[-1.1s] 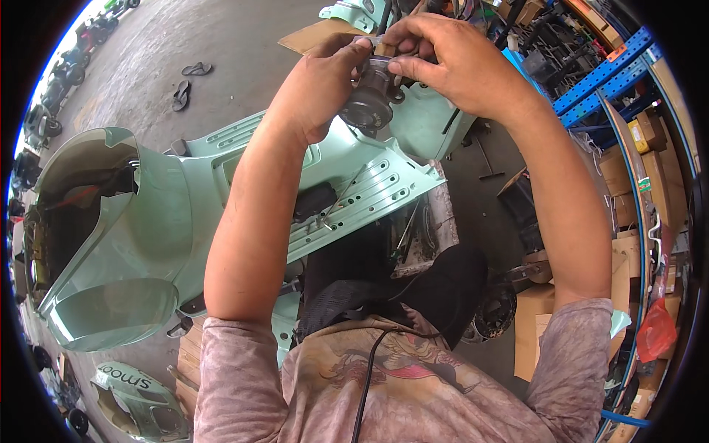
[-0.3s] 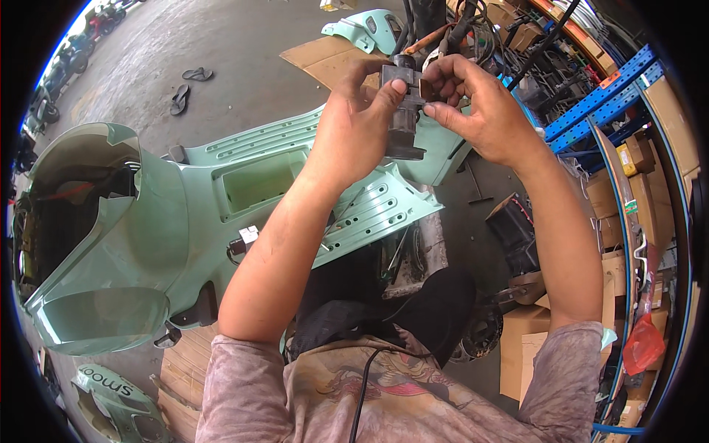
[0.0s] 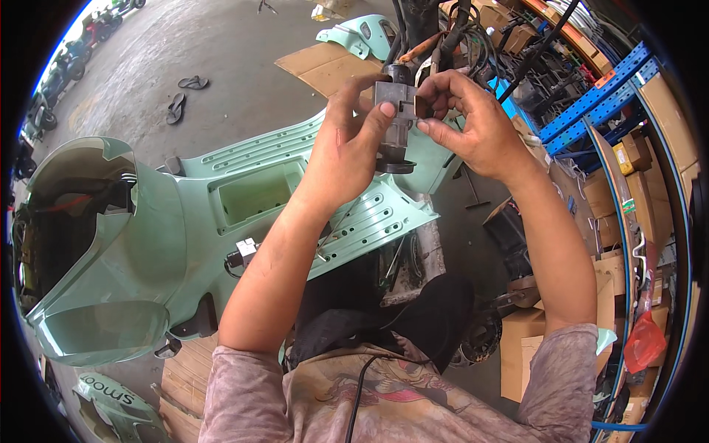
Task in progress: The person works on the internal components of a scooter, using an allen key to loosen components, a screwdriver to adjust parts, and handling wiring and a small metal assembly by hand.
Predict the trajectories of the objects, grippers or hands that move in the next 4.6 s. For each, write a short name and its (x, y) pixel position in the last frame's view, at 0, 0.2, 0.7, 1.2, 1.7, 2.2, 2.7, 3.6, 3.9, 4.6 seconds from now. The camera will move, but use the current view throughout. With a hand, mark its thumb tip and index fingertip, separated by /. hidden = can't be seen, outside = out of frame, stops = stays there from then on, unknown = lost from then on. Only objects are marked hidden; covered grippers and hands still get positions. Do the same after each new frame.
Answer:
left hand: (389, 106)/(381, 83) (390, 108)/(384, 84) (386, 103)/(387, 83) (386, 108)/(387, 89) (401, 129)/(389, 87) (402, 132)/(388, 86) (403, 129)/(394, 85) (413, 125)/(398, 89) (404, 122)/(387, 83) (408, 125)/(393, 82)
right hand: (423, 127)/(422, 95) (425, 130)/(424, 97) (424, 131)/(426, 98) (425, 135)/(426, 103) (428, 132)/(426, 101) (430, 129)/(426, 101) (438, 118)/(428, 96) (430, 116)/(420, 93) stops

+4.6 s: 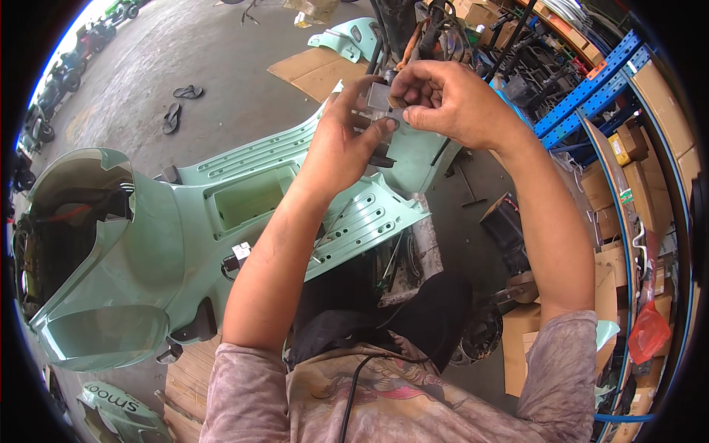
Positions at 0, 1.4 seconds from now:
metal ignition lock assembly: (382, 112) (338, 180)
left hand: (392, 124)/(376, 83) (320, 183)/(332, 142)
right hand: (410, 116)/(400, 97) (420, 135)/(409, 103)

